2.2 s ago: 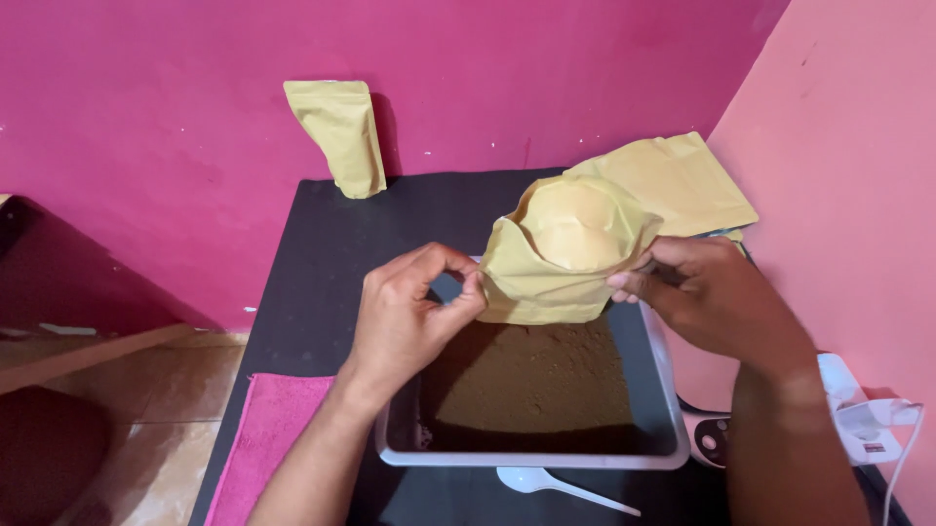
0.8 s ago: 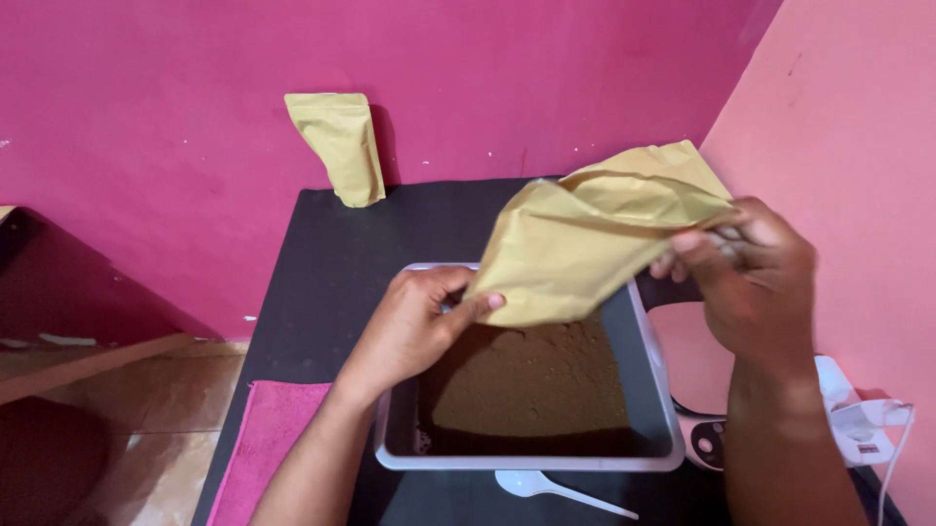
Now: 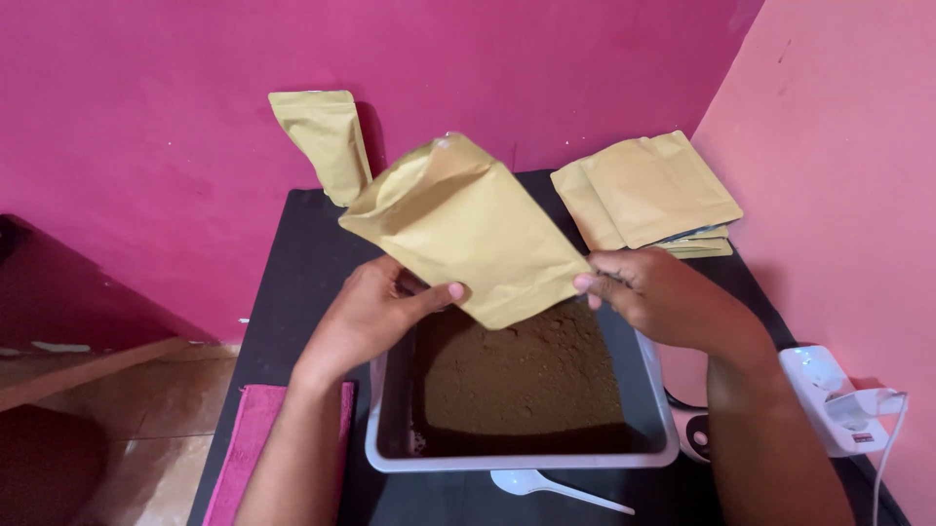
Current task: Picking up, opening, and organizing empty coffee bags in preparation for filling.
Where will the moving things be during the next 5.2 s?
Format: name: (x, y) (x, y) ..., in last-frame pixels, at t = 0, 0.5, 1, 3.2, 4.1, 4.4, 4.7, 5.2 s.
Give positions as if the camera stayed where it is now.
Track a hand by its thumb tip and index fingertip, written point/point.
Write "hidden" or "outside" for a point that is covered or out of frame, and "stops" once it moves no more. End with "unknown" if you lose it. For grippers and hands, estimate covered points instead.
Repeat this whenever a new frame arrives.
yellow kraft coffee pouch: (468, 234) (472, 269) (495, 192) (681, 180) stops
yellow kraft coffee pouch: (325, 143) (325, 143) (325, 143) (319, 163) outside outside (396, 501) (406, 387)
left hand: (465, 294)/(442, 282) (406, 315)/(380, 273) (375, 306)/(351, 255) (285, 143)/(284, 146) (300, 491)/(273, 519) (358, 504)/outside (349, 333)/(311, 369) (327, 253)/(359, 244)
right hand: (584, 277)/(592, 311) (585, 280)/(599, 320) (604, 258)/(601, 295) (836, 362)/(836, 329) (350, 503)/(343, 475) (394, 462)/(383, 497) (461, 395)/(456, 435) (437, 370)/(451, 352)

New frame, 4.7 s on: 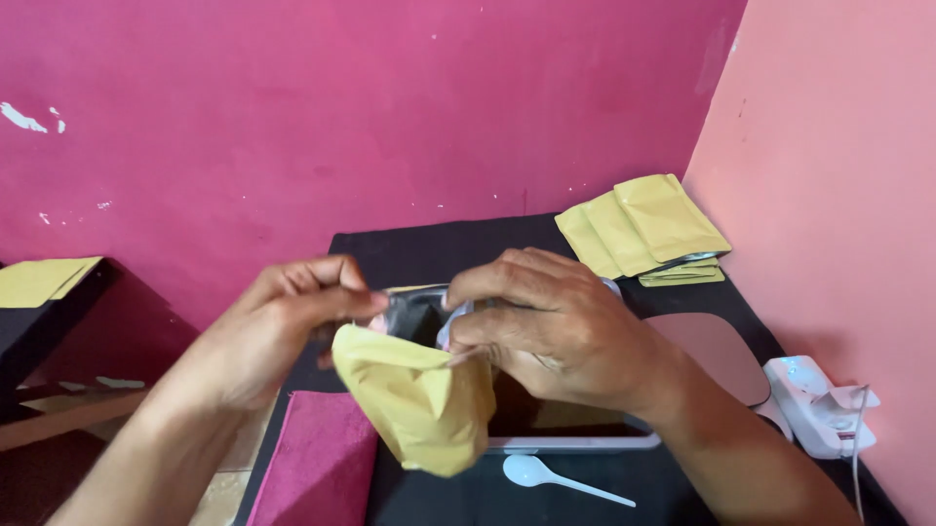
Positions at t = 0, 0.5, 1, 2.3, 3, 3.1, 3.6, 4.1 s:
yellow kraft coffee pouch: (417, 387) (427, 319) (468, 316) (519, 281) (537, 276) (538, 280) (541, 299) (524, 268)
left hand: (387, 302)/(362, 323) (374, 248)/(395, 246) (421, 380)/(450, 299) (480, 296)/(580, 274) (492, 250)/(496, 247) (494, 256)/(501, 253) (475, 269)/(481, 272) (456, 241)/(459, 235)
right hand: (460, 327)/(455, 343) (445, 310)/(456, 308) (564, 320)/(558, 310) (575, 313)/(572, 319) (566, 310)/(576, 263) (598, 271)/(603, 243) (605, 258)/(615, 260) (575, 323)/(582, 334)

